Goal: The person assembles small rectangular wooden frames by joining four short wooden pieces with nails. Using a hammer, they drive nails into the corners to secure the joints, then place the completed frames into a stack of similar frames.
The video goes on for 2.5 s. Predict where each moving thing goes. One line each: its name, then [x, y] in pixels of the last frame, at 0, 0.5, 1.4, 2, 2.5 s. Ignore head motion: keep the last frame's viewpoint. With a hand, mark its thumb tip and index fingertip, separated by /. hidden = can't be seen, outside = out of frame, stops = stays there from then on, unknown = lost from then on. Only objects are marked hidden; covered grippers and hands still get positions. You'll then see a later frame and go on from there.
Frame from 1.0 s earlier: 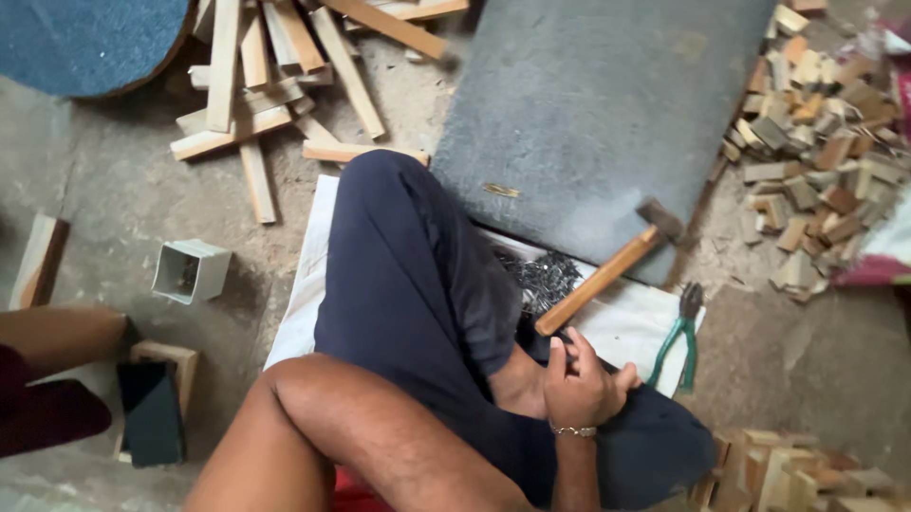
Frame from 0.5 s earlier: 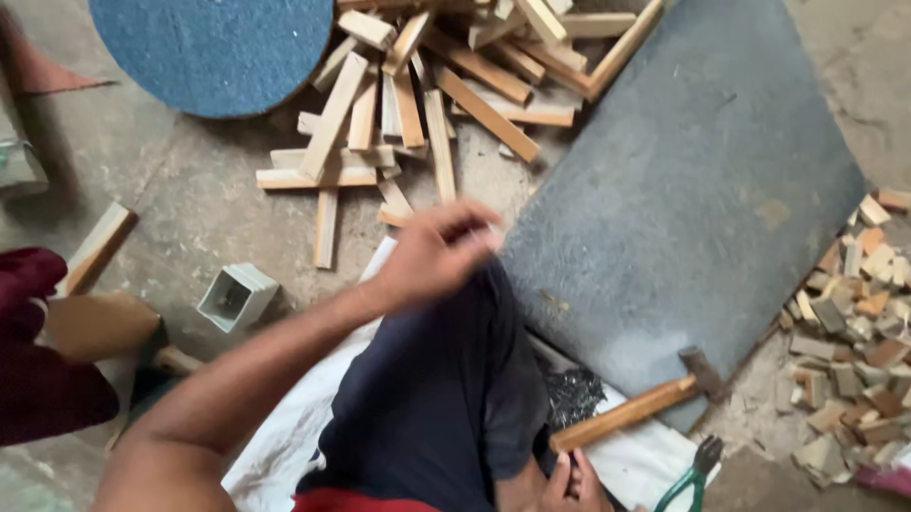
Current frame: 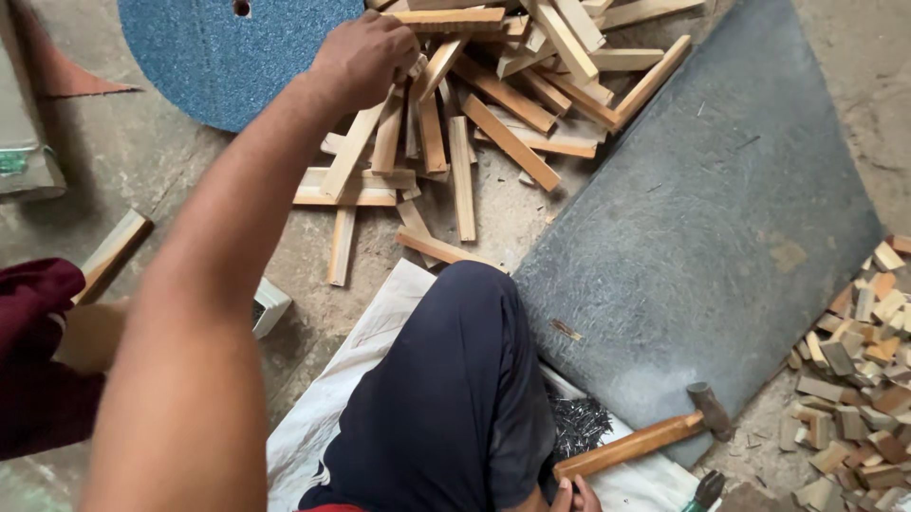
long light wooden strip: [396, 54] [463, 188] [644, 369] [677, 339] [646, 332]
small wooden block: hidden hidden hidden [837, 422] [609, 411]
left hand: [390, 66]/[404, 53] [405, 159]/[414, 114] [605, 386]/[641, 377] [648, 367]/[662, 342] [650, 363]/[659, 336]
right hand: [578, 445]/[598, 442] [570, 459]/[579, 451] [647, 422]/[661, 411] [809, 425]/[815, 424] [602, 406]/[618, 390]

